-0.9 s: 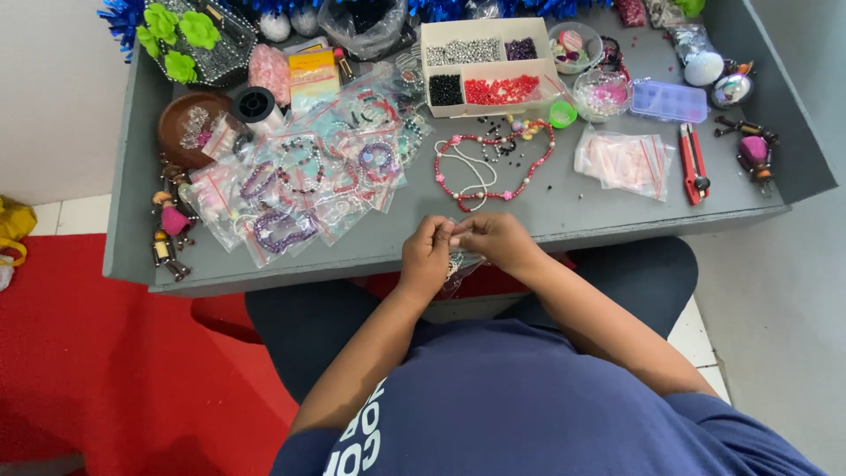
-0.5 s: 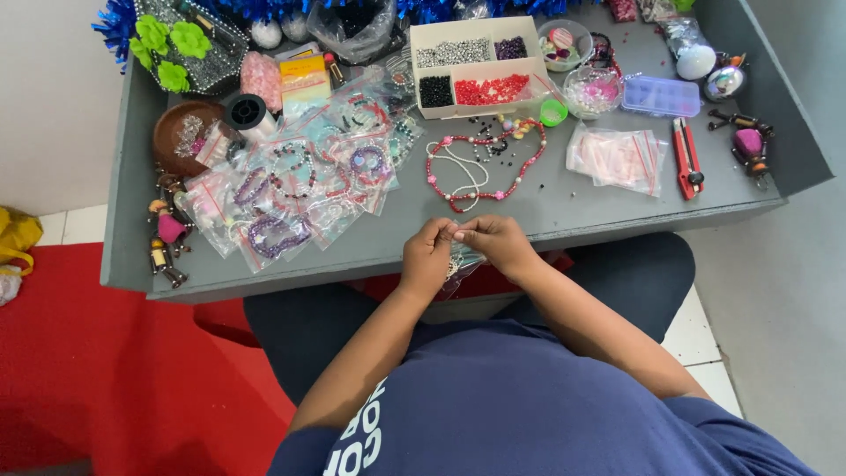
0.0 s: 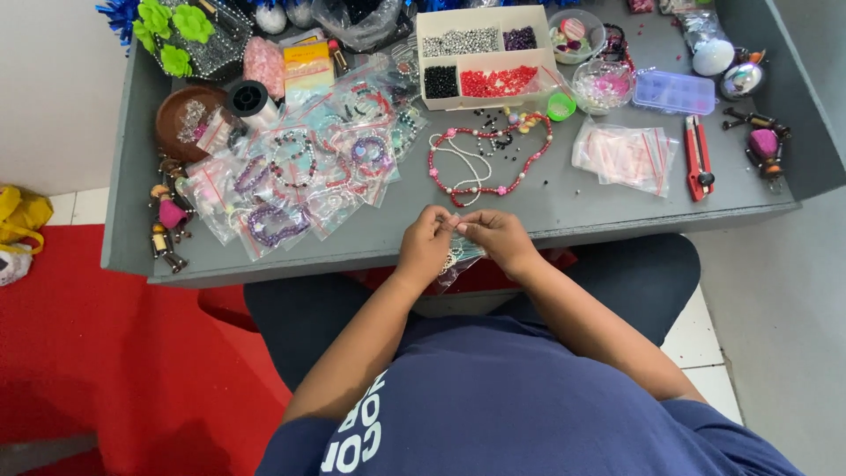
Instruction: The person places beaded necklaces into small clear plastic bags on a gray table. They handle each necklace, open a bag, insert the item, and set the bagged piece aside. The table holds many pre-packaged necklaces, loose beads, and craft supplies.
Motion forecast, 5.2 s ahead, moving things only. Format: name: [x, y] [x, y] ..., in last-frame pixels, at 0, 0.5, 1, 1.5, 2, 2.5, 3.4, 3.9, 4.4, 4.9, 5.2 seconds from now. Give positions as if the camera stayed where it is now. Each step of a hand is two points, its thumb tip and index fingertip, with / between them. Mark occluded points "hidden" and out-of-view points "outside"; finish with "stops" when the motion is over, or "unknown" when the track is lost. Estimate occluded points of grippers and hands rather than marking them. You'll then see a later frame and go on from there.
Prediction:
clear zip bag with white bead necklace: [457, 259] [454, 263] [449, 246] [440, 231] [453, 230] [451, 238] [460, 248] [357, 195] [315, 122] [329, 137] [329, 137]
left hand: [454, 217]/[450, 223] [457, 225]/[457, 231] [442, 214]/[438, 221] [420, 203]/[423, 209] [425, 209]/[430, 210] [442, 218]/[442, 222] [453, 230]/[454, 236] [327, 178]/[333, 179] [282, 107]/[285, 102] [398, 152]/[387, 128] [427, 189]/[435, 181]
right hand: [463, 227]/[460, 222] [460, 236]/[459, 233] [457, 234]/[459, 233] [466, 225]/[467, 221] [472, 217]/[474, 205] [452, 232]/[456, 218] [457, 235]/[461, 235] [522, 197]/[523, 199] [524, 202]/[522, 202] [524, 195]/[525, 195] [624, 171]/[644, 161]

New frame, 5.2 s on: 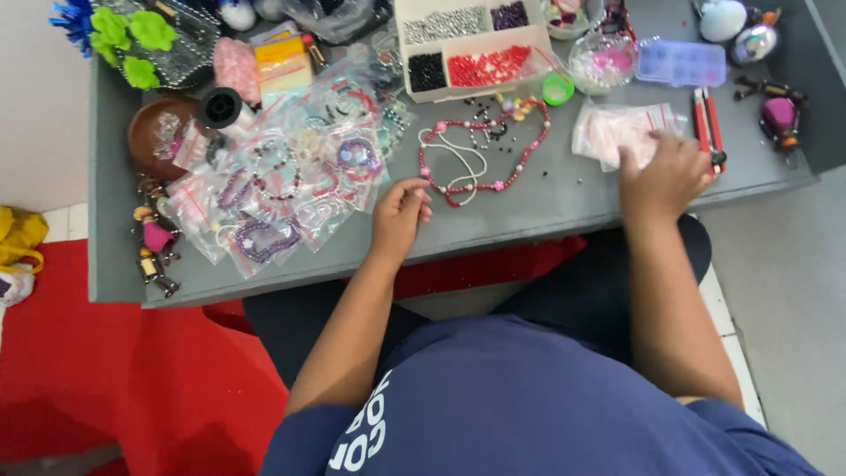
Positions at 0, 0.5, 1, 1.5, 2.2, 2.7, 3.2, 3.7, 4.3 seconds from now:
empty clear zip bag: [634, 136] [522, 167] [431, 196] [453, 199] [447, 192] [441, 206] [455, 169] [451, 184] [449, 180]
left hand: [419, 193]/[426, 184] [443, 206]/[448, 187] [445, 209]/[425, 166] [425, 194]/[400, 160] [430, 196]/[396, 166] [424, 192]/[426, 194] [418, 192]/[400, 176] [448, 212]/[451, 203] [441, 209]/[439, 213]
right hand: [627, 158]/[649, 146] [519, 173]/[529, 178] [447, 208]/[452, 204] [479, 179]/[493, 145] [478, 176]/[486, 158] [453, 197]/[451, 189] [478, 179]/[481, 176] [451, 209]/[455, 206] [451, 203]/[459, 207]

